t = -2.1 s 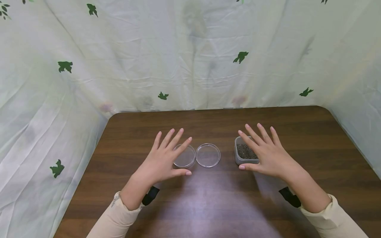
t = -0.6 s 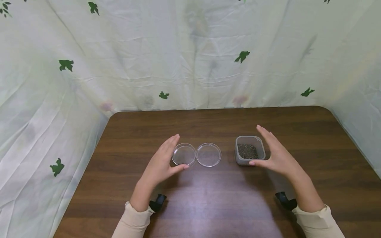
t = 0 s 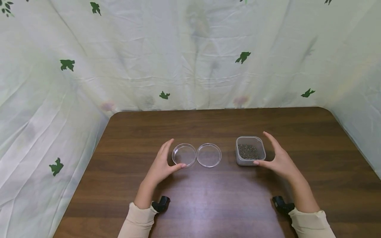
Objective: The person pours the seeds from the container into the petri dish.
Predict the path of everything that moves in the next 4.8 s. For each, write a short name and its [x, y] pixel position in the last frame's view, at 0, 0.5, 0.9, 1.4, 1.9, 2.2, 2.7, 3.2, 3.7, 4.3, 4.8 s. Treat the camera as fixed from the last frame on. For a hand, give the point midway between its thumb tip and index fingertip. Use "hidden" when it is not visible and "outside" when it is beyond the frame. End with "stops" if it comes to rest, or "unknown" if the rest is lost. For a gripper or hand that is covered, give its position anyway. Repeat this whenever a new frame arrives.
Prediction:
square plastic seed container: [250, 150] [250, 150] [251, 150] [250, 151] [252, 150] [252, 150] [250, 147] [241, 143] [229, 137] [215, 136] [206, 137]
right hand: [253, 147] [251, 149] [250, 149] [249, 149] [250, 148] [250, 149] [249, 146] [240, 142] [227, 137] [212, 136] [202, 138]

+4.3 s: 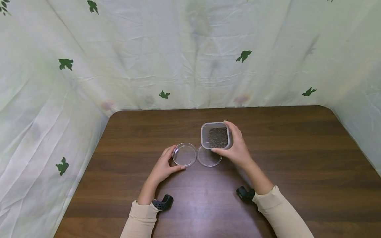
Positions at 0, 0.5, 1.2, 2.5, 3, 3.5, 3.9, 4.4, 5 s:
square plastic seed container: [215, 136] [207, 137] [200, 138] [193, 139] [193, 138] [193, 137] [193, 137] hidden hidden
right hand: [213, 135] [203, 138] [195, 139] [186, 142] stops

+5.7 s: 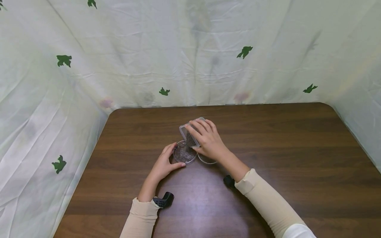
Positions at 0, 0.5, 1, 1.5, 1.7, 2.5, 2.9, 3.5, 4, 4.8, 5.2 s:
square plastic seed container: [193, 133] [193, 133] [194, 133] [194, 133] [194, 133] [198, 133] [199, 133] [205, 131] [214, 131] [229, 132] [239, 133]
right hand: [183, 138] [184, 138] [184, 138] [185, 137] [187, 136] [194, 133] [196, 132] [203, 131] [212, 131] [228, 132] [238, 133]

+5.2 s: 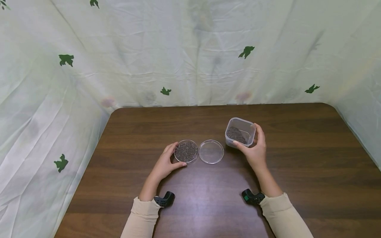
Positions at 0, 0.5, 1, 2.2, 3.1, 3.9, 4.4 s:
square plastic seed container: [240, 133] [247, 134] [250, 135] stops
right hand: [239, 133] [245, 134] [248, 135] [257, 133] [231, 142] [215, 152] [214, 154]

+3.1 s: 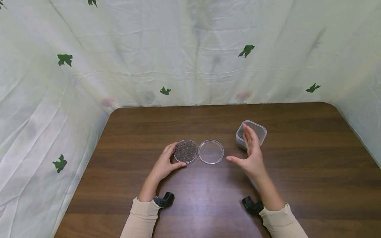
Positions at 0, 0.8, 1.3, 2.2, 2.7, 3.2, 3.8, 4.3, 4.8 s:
right hand: [231, 142] [215, 152] [214, 154] [211, 152] [210, 152] [210, 151] [208, 149] [205, 147] [200, 145]

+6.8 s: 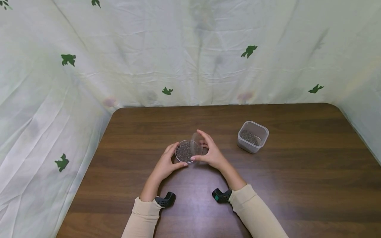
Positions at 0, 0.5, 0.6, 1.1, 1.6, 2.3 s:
clear petri dish lid: [196, 146] [193, 147] [192, 147] [190, 148] [188, 149] [187, 151]
right hand: [189, 144] [186, 146] [186, 146] [184, 147] [183, 149] [182, 150]

